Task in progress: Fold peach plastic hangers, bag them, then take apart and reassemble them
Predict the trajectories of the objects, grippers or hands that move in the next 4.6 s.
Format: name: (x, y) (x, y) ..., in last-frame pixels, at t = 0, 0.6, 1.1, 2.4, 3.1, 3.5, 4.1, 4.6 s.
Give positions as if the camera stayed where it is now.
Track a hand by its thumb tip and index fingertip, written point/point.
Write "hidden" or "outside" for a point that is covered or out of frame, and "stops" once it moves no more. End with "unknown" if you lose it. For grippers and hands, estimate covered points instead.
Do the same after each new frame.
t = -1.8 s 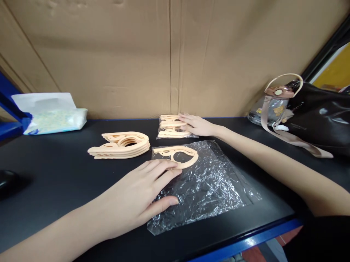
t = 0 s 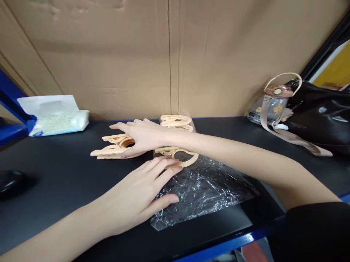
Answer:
clear plastic bag: (200, 188) (200, 188) (200, 188) (198, 180) (198, 181) (197, 180) (198, 182) (199, 184)
peach folding hanger: (119, 145) (219, 133) (237, 169) (193, 185) (186, 186) (182, 185) (183, 185) (185, 186)
left hand: (178, 196)/(185, 170) (175, 189)/(178, 157) (176, 195)/(178, 159) (174, 206)/(174, 160) (179, 211)/(175, 159) (175, 210)/(175, 159) (181, 209)/(181, 164) (183, 210)/(187, 169)
right hand: (118, 156)/(110, 129) (218, 143)/(208, 115) (245, 186)/(220, 146) (221, 186)/(207, 152) (215, 195)/(200, 156) (210, 188)/(198, 151) (215, 168)/(206, 143) (202, 135)/(196, 125)

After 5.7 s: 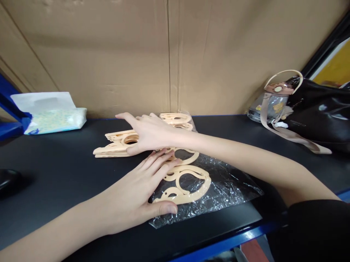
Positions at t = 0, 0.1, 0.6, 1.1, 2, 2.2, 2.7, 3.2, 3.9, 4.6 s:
clear plastic bag: (200, 183) (200, 183) (200, 183) (200, 183) (202, 180) (201, 180) (199, 178) (199, 179) (197, 179) (196, 177)
peach folding hanger: (121, 141) (131, 135) (240, 141) (231, 156) (200, 153) (194, 154) (185, 154) (181, 154) stops
left hand: (181, 209)/(182, 161) (181, 208)/(182, 161) (176, 194)/(177, 154) (175, 186)/(176, 150) (176, 173)/(168, 138) (175, 172)/(168, 139) (164, 160)/(167, 139) (163, 160)/(164, 142) (165, 160)/(159, 143) (167, 164)/(167, 149)
right hand: (126, 148)/(118, 117) (140, 143)/(128, 111) (243, 149)/(233, 121) (241, 165)/(226, 136) (215, 164)/(208, 132) (213, 163)/(205, 131) (205, 161)/(195, 134) (202, 158)/(194, 135) (199, 158)/(194, 138) (200, 159)/(195, 139)

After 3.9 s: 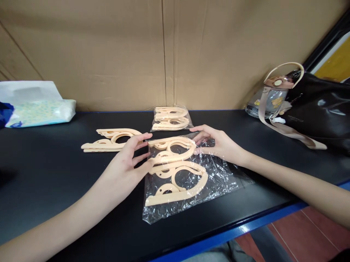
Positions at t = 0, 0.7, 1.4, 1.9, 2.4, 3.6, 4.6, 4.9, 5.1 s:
peach folding hanger: (114, 139) (114, 139) (114, 139) (114, 139) (114, 139) (114, 139) (109, 139) (170, 118) (228, 130)
left hand: (158, 155)/(151, 137) (159, 159)/(161, 144) (160, 166)/(152, 141) (144, 142)/(145, 137) (149, 149)/(150, 137) (164, 169)/(167, 146) (167, 182)/(176, 159) (171, 187)/(178, 156) (171, 201)/(178, 154)
right hand: (194, 153)/(189, 133) (194, 154)/(190, 134) (197, 151)/(189, 133) (201, 153)/(193, 135) (203, 156)/(193, 132) (222, 134)/(206, 121) (114, 145)/(100, 117) (176, 132)/(162, 96) (226, 141)/(221, 110)

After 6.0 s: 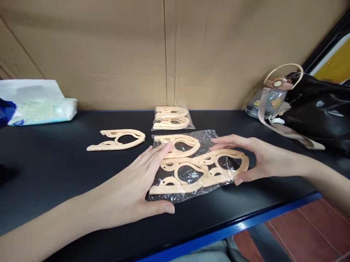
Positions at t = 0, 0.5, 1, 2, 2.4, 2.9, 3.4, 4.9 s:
peach folding hanger: (221, 167) (211, 173) (191, 174) (179, 174) (179, 174) (175, 185) stops
peach folding hanger: (119, 140) (119, 140) (119, 140) (119, 140) (119, 140) (119, 140) (116, 140) (225, 155)
left hand: (171, 206)/(171, 145) (176, 203)/(172, 144) (174, 197)/(172, 143) (172, 191)/(171, 138) (171, 191)/(173, 141) (175, 195)/(178, 153) (172, 200)/(177, 152) (167, 173)/(175, 156)
right hand: (234, 183)/(209, 144) (239, 175)/(218, 147) (220, 180)/(210, 145) (209, 181)/(198, 147) (207, 178)/(197, 142) (221, 140)/(211, 119) (124, 150)/(118, 128) (237, 165)/(209, 130)

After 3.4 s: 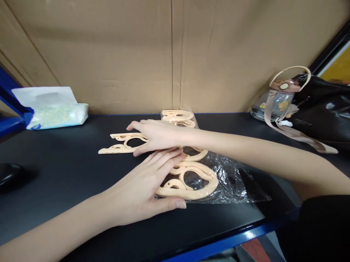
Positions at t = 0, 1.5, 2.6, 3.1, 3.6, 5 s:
clear plastic bag: (203, 172) (201, 174) (198, 174) (196, 173) (195, 172) (200, 170)
peach folding hanger: (127, 143) (235, 158) (191, 164) (186, 164) (183, 162) (183, 157)
left hand: (183, 203)/(187, 155) (178, 176)/(185, 159) (158, 160)/(172, 145) (158, 156)/(172, 148) (162, 155)/(173, 148) (201, 219)/(211, 170)
right hand: (134, 153)/(128, 132) (247, 169)/(217, 133) (218, 170)/(200, 132) (212, 172)/(200, 127) (203, 172)/(197, 134) (222, 147)/(214, 127)

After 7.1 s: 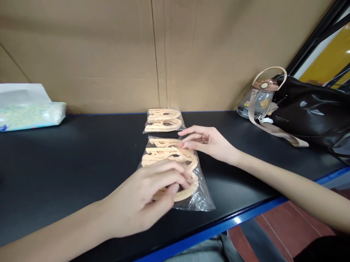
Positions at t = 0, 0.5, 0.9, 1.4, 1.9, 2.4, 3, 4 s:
clear plastic bag: (174, 172) (170, 168) (169, 169) (167, 167) (165, 167) (168, 176) (165, 104) (165, 116)
peach folding hanger: (168, 145) (165, 142) (164, 142) (166, 141) (165, 142) (168, 147) (161, 89) hidden
peach folding hanger: (176, 189) (171, 186) (167, 184) (163, 182) (160, 182) (167, 195) (163, 116) hidden
peach folding hanger: (170, 158) (168, 159) (167, 159) (167, 159) (167, 159) (171, 169) (166, 104) (163, 114)
left hand: (176, 187)/(190, 189) (191, 201)/(199, 191) (188, 195)/(194, 186) (183, 195)/(185, 192) (182, 196)/(185, 191) (194, 224)/(199, 223) (174, 122)/(180, 123) (170, 130)/(175, 128)
right hand: (185, 146)/(179, 136) (179, 158)/(172, 148) (177, 156)/(174, 144) (177, 157)/(175, 138) (175, 159)/(176, 148) (178, 161)/(169, 137) (172, 102)/(164, 83) (167, 101)/(169, 110)

